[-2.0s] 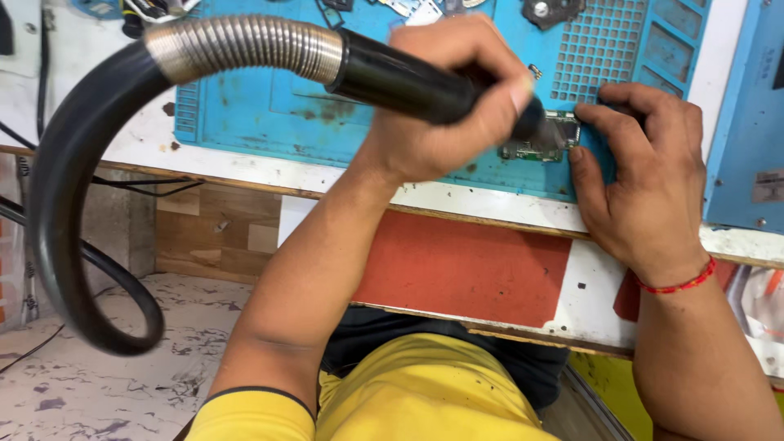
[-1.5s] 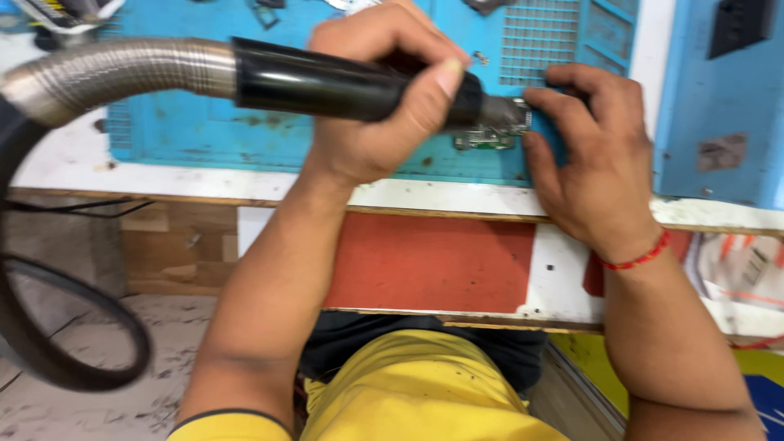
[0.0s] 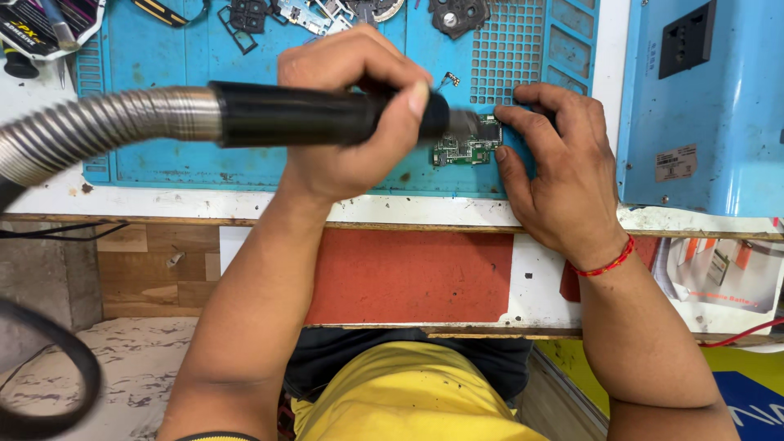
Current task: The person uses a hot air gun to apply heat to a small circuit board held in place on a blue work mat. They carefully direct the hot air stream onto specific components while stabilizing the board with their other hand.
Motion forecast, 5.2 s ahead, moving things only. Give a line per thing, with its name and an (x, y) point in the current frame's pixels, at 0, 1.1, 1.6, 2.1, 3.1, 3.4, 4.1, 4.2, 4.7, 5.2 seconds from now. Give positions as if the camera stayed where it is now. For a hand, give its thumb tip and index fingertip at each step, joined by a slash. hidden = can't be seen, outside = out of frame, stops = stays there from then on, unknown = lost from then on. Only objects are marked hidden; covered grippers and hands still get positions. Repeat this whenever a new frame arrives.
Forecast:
black hot air gun with hose: (309, 118) (296, 115) (309, 115) (258, 86) (301, 99) (291, 91) (293, 105) (297, 103) (325, 119) (302, 106)
left hand: (416, 87)/(407, 84) (421, 99)/(413, 100) (421, 98)/(414, 97) (380, 78)/(375, 86) (412, 72)/(407, 81) (417, 82)/(415, 91) (398, 75)/(394, 83) (401, 86)/(402, 90) (427, 114)/(418, 110) (412, 89)/(407, 88)
right hand: (501, 152)/(502, 113) (506, 150)/(507, 120) (505, 150)/(500, 108) (478, 170)/(493, 116) (500, 152)/(499, 115) (497, 153)/(496, 119) stops

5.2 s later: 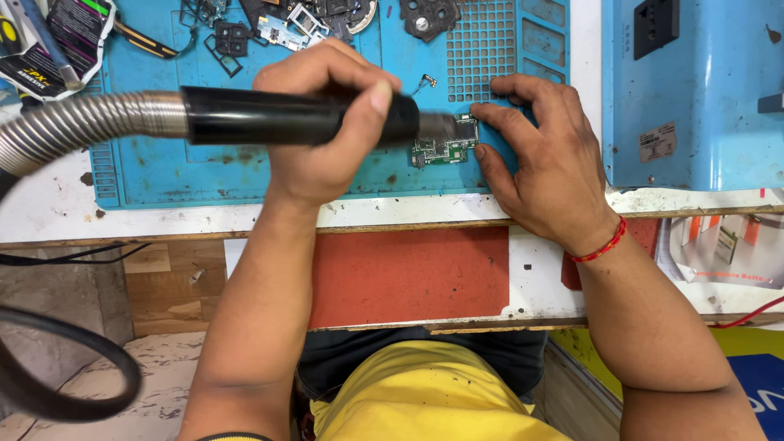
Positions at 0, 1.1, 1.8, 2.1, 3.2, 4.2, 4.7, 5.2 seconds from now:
black hot air gun with hose: (282, 118) (287, 123) (274, 122) (283, 121) (293, 130) (286, 131) (286, 126) (271, 132)
left hand: (384, 91)/(382, 91) (394, 99)/(393, 100) (380, 98)/(379, 96) (383, 88)/(383, 89) (394, 103)/(389, 99) (394, 117)/(388, 108) (388, 106)/(385, 104) (382, 100)/(376, 103)

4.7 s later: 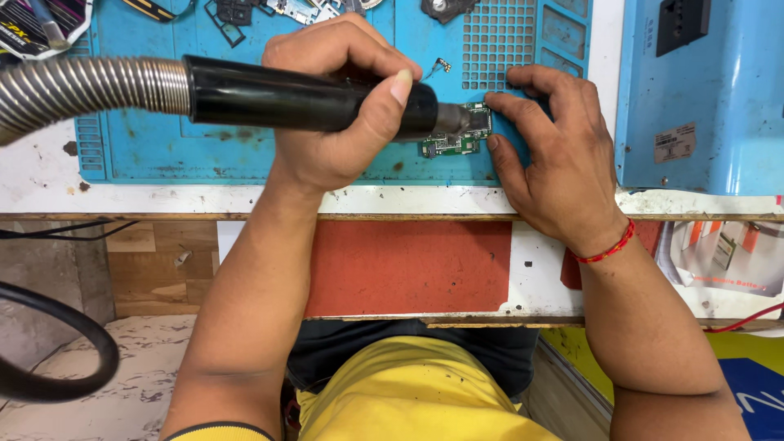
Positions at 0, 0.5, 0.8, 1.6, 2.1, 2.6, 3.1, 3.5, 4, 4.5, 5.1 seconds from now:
black hot air gun with hose: (292, 100) (275, 106) (278, 95) (316, 93) (325, 90) (321, 94) (304, 76) (309, 95) (305, 96) (304, 99) (294, 92)
left hand: (402, 86)/(398, 85) (396, 79)/(388, 83) (400, 99)/(395, 103) (412, 87)/(406, 91) (422, 74)/(410, 80) (427, 81)/(420, 86) (405, 54)/(399, 67) (416, 84)/(413, 84) (415, 86)/(406, 90) (414, 79)/(412, 75) (402, 72)/(398, 77)
right hand: (491, 140)/(490, 98) (493, 140)/(492, 99) (493, 142)/(492, 100) (499, 137)/(496, 97) (504, 136)/(498, 92) (507, 137)/(499, 93) (506, 133)/(503, 93) (505, 140)/(501, 98) (501, 140)/(498, 98) stops

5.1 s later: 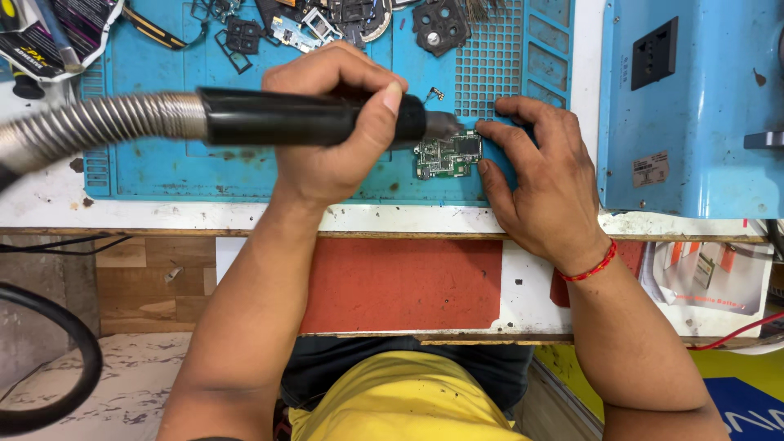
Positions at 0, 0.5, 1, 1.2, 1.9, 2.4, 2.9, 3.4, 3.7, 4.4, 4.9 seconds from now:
black hot air gun with hose: (294, 119) (294, 126) (299, 119) (297, 130) (304, 119) (299, 119) (289, 122) (297, 127) (300, 125) (302, 137) (304, 128)
left hand: (395, 102)/(391, 106) (400, 105)/(394, 106) (399, 115)/(395, 118) (402, 118)/(396, 119) (399, 111)/(393, 107) (394, 86)/(391, 89) (388, 99)/(385, 103) (398, 116)/(396, 112) (397, 104)/(391, 104) (402, 124)/(398, 121) (399, 128)/(396, 128)

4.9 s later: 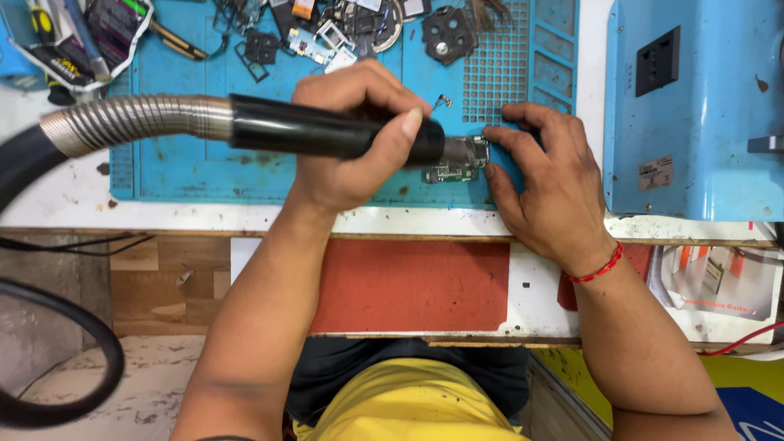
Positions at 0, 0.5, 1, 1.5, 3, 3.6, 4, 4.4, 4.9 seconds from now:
black hot air gun with hose: (318, 132) (307, 125) (328, 126) (305, 132) (312, 131) (312, 134) (313, 137) (314, 135) (300, 139)
left hand: (409, 132)/(406, 133) (412, 111)/(406, 117) (416, 123)/(410, 123) (405, 126)/(401, 126) (408, 114)/(402, 119) (412, 117)/(406, 113) (412, 120)/(404, 117) (413, 117)/(406, 114) (409, 122)/(405, 116)

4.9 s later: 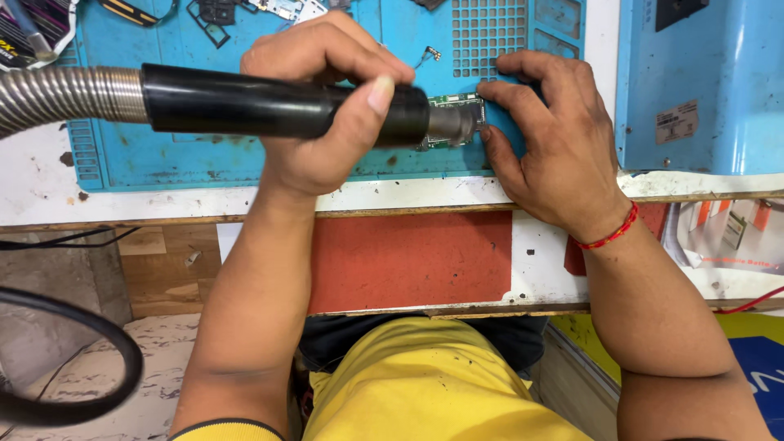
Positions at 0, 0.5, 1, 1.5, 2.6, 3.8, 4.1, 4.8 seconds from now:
black hot air gun with hose: (263, 105) (269, 96) (285, 106) (275, 107) (286, 111) (264, 86) (284, 99) (271, 97)
left hand: (387, 75)/(383, 69) (378, 58)/(375, 58) (396, 82)/(392, 78) (394, 80)/(390, 77) (400, 84)/(396, 75) (377, 51)/(377, 55) (397, 79)/(393, 79) (389, 86)/(387, 82)

